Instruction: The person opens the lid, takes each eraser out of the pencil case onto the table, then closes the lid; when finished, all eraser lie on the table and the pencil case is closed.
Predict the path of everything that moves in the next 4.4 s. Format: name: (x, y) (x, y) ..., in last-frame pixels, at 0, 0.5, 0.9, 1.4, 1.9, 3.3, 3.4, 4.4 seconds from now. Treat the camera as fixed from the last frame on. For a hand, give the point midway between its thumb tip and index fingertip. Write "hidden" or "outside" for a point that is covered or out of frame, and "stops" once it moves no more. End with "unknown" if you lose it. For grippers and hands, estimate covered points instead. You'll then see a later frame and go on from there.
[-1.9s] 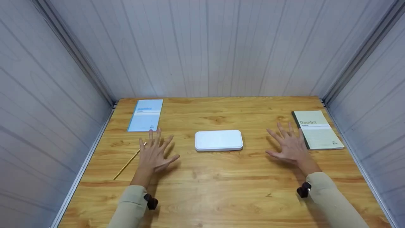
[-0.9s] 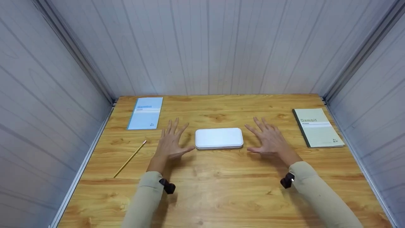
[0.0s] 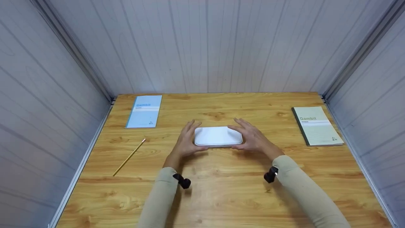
right hand: (228, 136) (226, 139) (225, 139) (223, 141) (223, 141) (224, 138) (224, 137) (230, 123)

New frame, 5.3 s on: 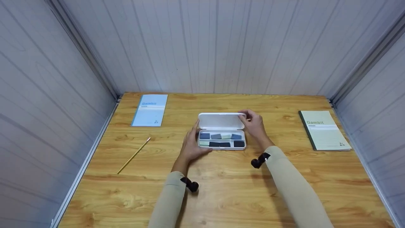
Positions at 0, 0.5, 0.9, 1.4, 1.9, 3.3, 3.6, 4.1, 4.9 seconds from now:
right hand: (237, 113) (236, 111) (236, 112) (244, 114) (243, 123) (233, 135) (232, 135) (231, 137) (236, 133)

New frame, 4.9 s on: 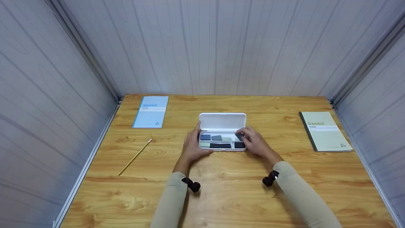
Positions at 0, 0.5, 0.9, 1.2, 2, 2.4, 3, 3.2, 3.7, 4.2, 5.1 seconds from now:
blue eraser: (239, 136) (240, 133) (244, 133) (248, 132) (269, 128) (279, 130) stops
right hand: (237, 134) (238, 129) (240, 132) (245, 132) (266, 127) (275, 128) (276, 129) (276, 129) (271, 129) (257, 133) (232, 133)

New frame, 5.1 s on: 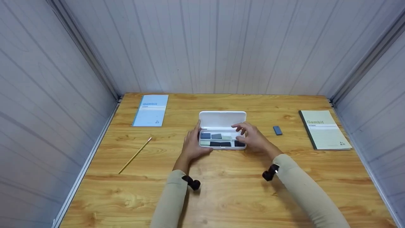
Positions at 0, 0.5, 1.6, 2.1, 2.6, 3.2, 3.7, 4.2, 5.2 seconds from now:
pale green eraser: (227, 137) (227, 137) (226, 137) (226, 137) (230, 132) (230, 131) (241, 130) (255, 127) (271, 129)
right hand: (232, 131) (226, 132) (222, 137) (223, 137) (228, 132) (227, 130) (238, 129) (252, 126) (269, 127)

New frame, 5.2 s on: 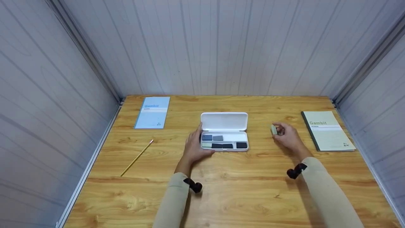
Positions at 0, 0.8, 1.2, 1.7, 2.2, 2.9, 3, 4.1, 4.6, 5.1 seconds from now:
right hand: (271, 129) (271, 130) (269, 130) (255, 131) (240, 132) (223, 133) (221, 134) (215, 138) (213, 138) (216, 136)

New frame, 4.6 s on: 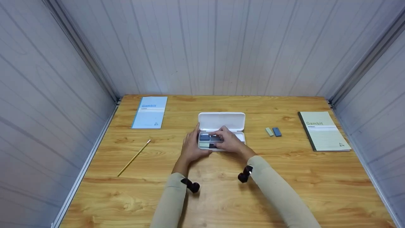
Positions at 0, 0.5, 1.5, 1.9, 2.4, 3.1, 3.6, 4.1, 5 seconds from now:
gray eraser: (215, 138) (217, 136) (219, 133) (228, 132) (245, 129) (268, 125) (281, 127) (285, 129) (284, 131)
right hand: (210, 138) (213, 136) (216, 132) (225, 131) (242, 128) (264, 124) (277, 125) (282, 127) (281, 128)

